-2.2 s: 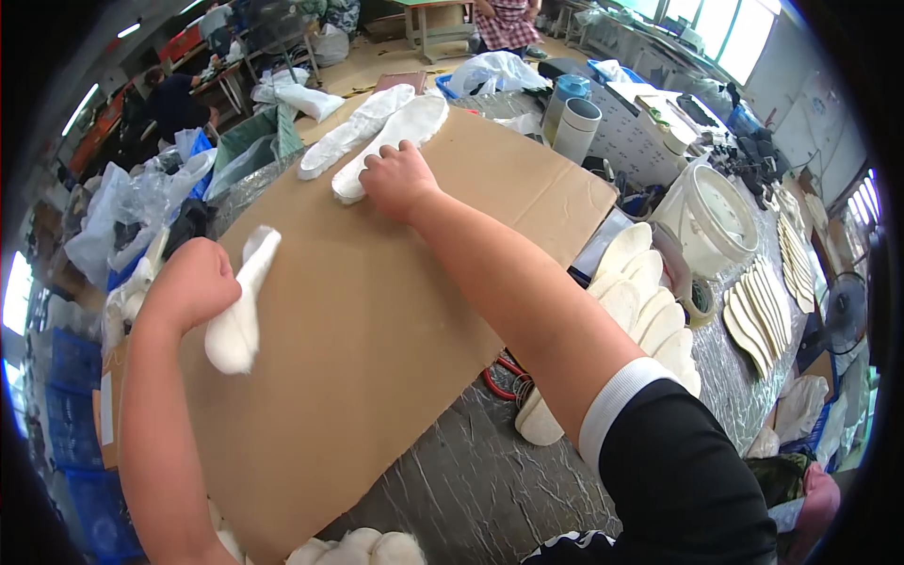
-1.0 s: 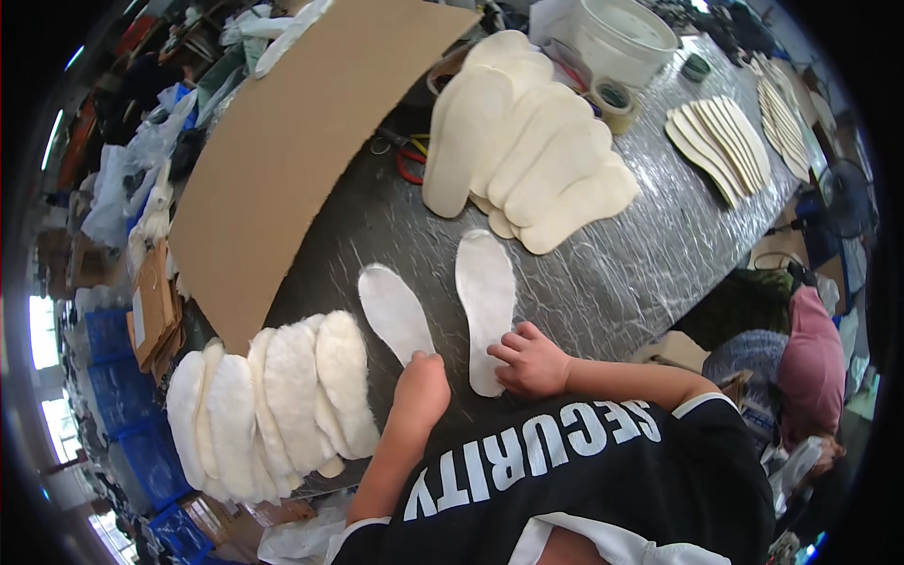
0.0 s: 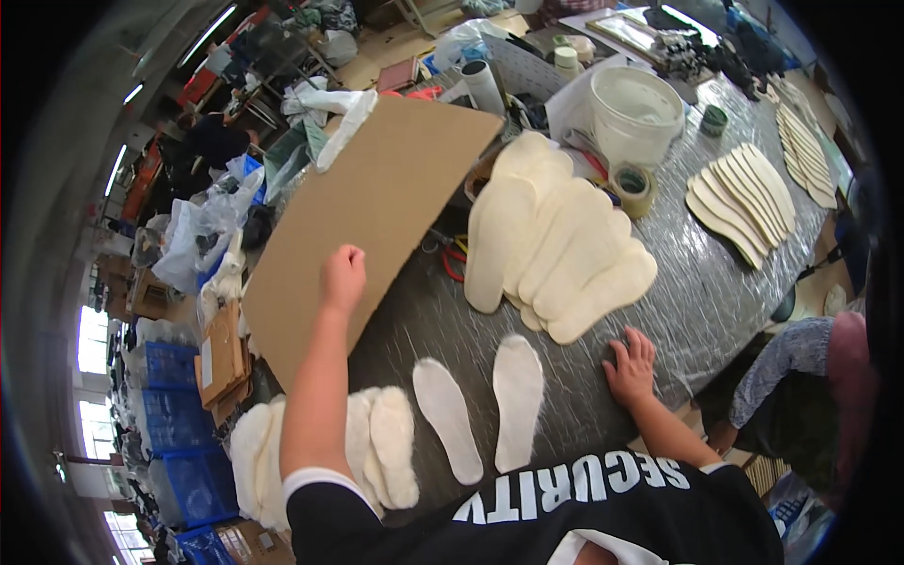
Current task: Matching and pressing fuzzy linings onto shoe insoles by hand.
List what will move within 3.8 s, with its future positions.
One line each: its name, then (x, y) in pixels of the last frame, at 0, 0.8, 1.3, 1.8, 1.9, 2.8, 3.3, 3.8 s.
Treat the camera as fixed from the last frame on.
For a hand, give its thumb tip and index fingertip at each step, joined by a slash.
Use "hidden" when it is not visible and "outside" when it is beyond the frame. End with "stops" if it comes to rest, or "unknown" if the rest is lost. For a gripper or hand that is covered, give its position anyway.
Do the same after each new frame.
white fuzzy lining: (517, 401) (517, 401) (517, 401) (517, 401) (517, 401) (517, 401) (527, 442) (524, 396)
white fuzzy lining: (347, 130) (359, 132) (345, 151) (444, 244) (575, 300) (622, 412) (619, 411) (615, 410)
left hand: (358, 253)/(356, 257) (327, 177)/(324, 173) (315, 157)/(304, 158) (353, 180)/(348, 172) (463, 234)/(454, 226) (582, 465)/(580, 462) (507, 421)/(502, 415) (498, 367)/(496, 363)
right hand: (605, 367)/(613, 345) (614, 390)/(621, 364) (606, 385)/(614, 364) (610, 365)/(622, 345) (631, 366)/(642, 351) (630, 379)/(644, 359) (635, 384)/(649, 366) (639, 384)/(647, 362)

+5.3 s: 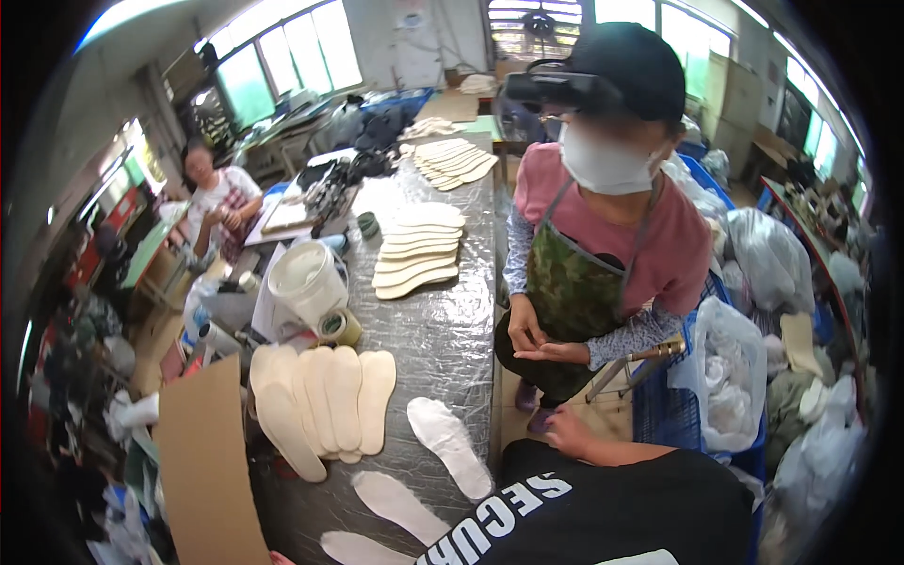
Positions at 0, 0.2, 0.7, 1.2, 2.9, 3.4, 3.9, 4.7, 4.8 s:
large brown cardboard sheet: (205, 466) (205, 466) (205, 466) (205, 466) (209, 480) (191, 312) hidden hidden hidden
left hand: outside/(256, 563) (248, 564)/(246, 564) outside outside (269, 517)/(252, 509) (325, 416)/(323, 391) outside/(390, 561) outside outside
right hand: (547, 439)/(548, 425) (580, 453)/(584, 443) (561, 458)/(566, 454) (582, 458)/(587, 454) (301, 448)/(283, 459) (258, 481)/(246, 490) (245, 464)/(236, 470) (466, 485)/(455, 483) (522, 509)/(516, 503)

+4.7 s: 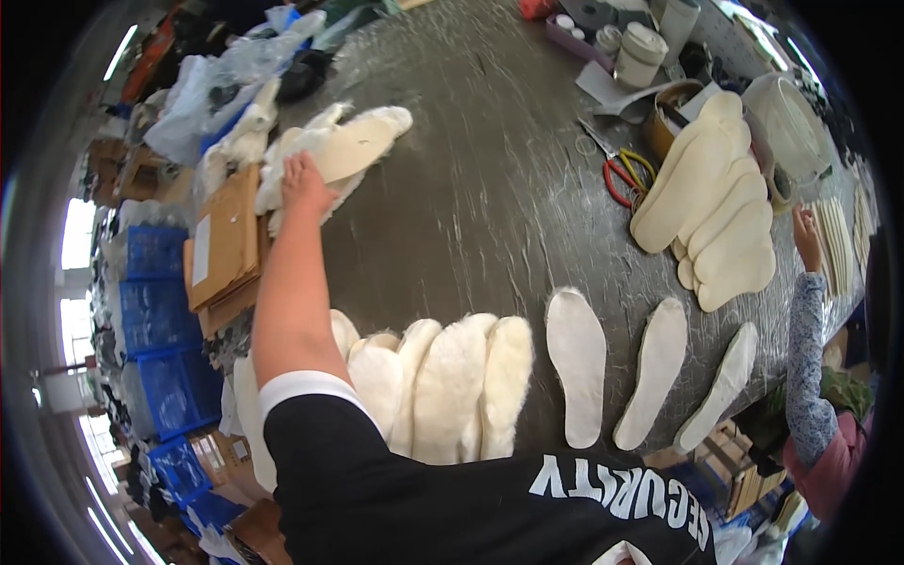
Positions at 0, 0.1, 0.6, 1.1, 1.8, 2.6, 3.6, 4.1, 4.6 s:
fur-lined cream insole marked 6: (346, 148) (373, 132) (404, 174) (616, 445) (649, 459) (662, 438) (632, 434) (627, 427) (619, 426)
fur-lined cream insole marked 6: (506, 384) (506, 384) (506, 384) (506, 384) (559, 399) (576, 401) (634, 413) (640, 407) (654, 422)
left hand: (317, 209)/(294, 175) (342, 176)/(322, 139) (363, 214)/(323, 168) (526, 427)/(503, 407) (536, 443)/(535, 413) (555, 429)/(554, 420) (599, 488)/(586, 471) (599, 488)/(591, 478) (595, 489)/(605, 481)
right hand: (682, 413)/(685, 403) (661, 477)/(668, 472) (672, 486)/(677, 482) (584, 381)/(553, 375) (651, 372)/(594, 364) (654, 368)/(598, 356) (665, 368)/(630, 360) (679, 369)/(632, 364) (659, 371)/(636, 370)

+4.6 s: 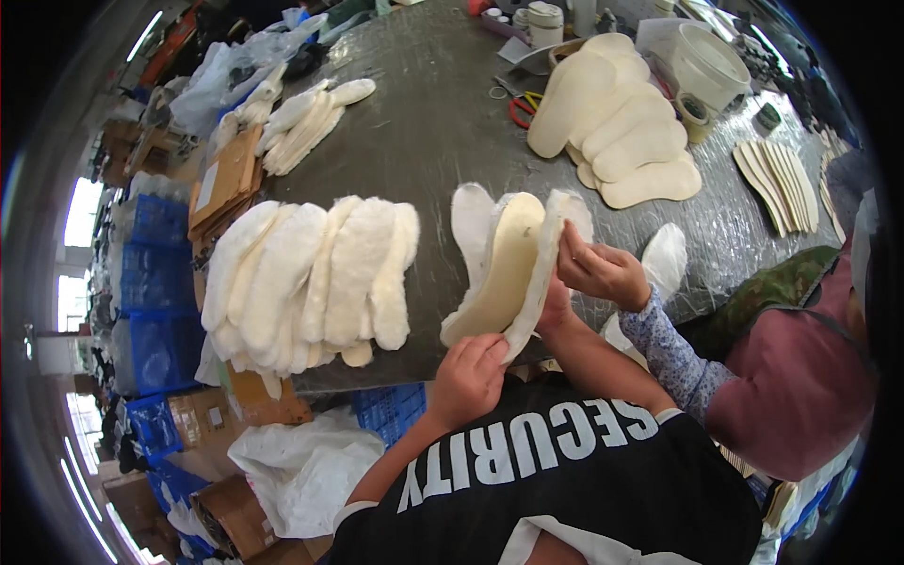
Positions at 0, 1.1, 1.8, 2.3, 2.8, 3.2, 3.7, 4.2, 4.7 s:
white fuzzy lining: (582, 219) (582, 219) (582, 219) (582, 219) (582, 219) (572, 256) (569, 240) (582, 236) (582, 236)
fur-lined cream insole marked 6: (500, 271) (494, 297) (476, 302) (383, 283) stops
fur-lined cream insole marked 6: (542, 275) (415, 272) (431, 281) stops
left hand: (500, 363)/(504, 345) (390, 323)/(387, 298) (352, 327)/(341, 313) (358, 337)/(341, 320) (352, 302)/(350, 301) (551, 316)/(538, 272) (584, 307)/(580, 273) (594, 183)/(582, 160) (597, 190)/(576, 162)
right hand: (552, 246)/(520, 237) (521, 266)/(486, 271) (501, 268)/(469, 273) (433, 279)/(429, 276) (609, 321)/(604, 314) (663, 308)/(675, 300) (638, 304)/(645, 294) (664, 246)/(666, 240) (635, 206)/(641, 184)

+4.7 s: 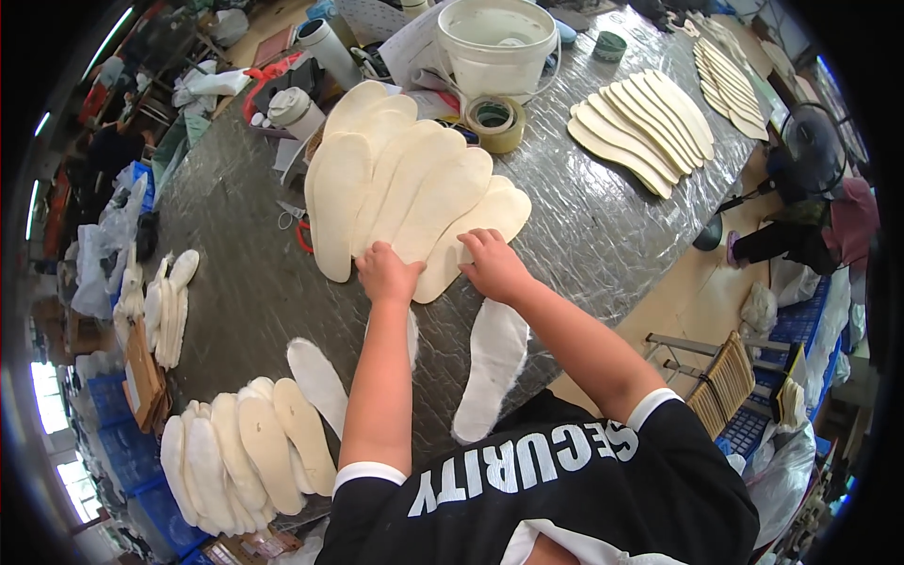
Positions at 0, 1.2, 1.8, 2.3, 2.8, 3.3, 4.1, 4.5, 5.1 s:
white fuzzy lining: (492, 367) (492, 367) (492, 367) (492, 367) (492, 367) (492, 367) (492, 367) (492, 367) (530, 343)
plain cream felt insole marked 6: (441, 206) (446, 232) (628, 319) (632, 312) (545, 286) hidden hidden (427, 561) (489, 391)
left hand: (418, 267)/(384, 250) (412, 321)/(419, 284) (525, 363)/(548, 315) (528, 359)/(544, 293) (505, 326)/(506, 280) (431, 322)/(425, 265) (215, 540)/(190, 471) (405, 548)/(358, 498) (488, 458)/(443, 408)
right hand: (461, 267)/(460, 236) (491, 198)/(456, 208) (662, 295)/(636, 259) (659, 299)/(638, 264) (631, 309)/(604, 265) (637, 325)/(623, 317) (603, 332)/(595, 326) (546, 346)/(541, 332) (548, 321)/(540, 300)

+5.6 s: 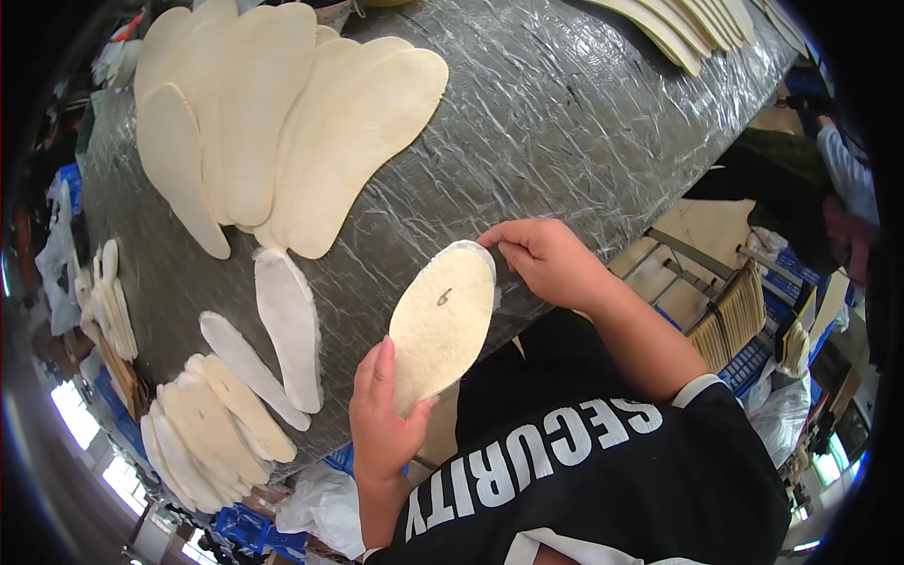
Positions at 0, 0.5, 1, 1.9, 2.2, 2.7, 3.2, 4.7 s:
white fuzzy lining: (477, 254) (489, 294) (489, 294) (489, 294) (489, 294) (406, 338) (371, 372) (396, 360)
plain cream felt insole marked 6: (439, 328) (435, 325) (435, 325) (443, 317) (440, 329) (422, 350) (423, 337) (408, 352)
left hand: (427, 403)/(386, 339) (425, 399)/(382, 334) (425, 398)/(384, 331) (438, 384)/(394, 322) (448, 402)/(391, 333) (380, 406)/(368, 385) (371, 403)/(357, 385) (374, 392)/(378, 392)
right hand: (504, 249)/(487, 246) (499, 251)/(483, 246) (498, 254)/(479, 249) (496, 342)/(426, 271) (501, 347)/(411, 303) (502, 344)/(425, 287) (394, 387)/(369, 375) (389, 354)/(381, 350)

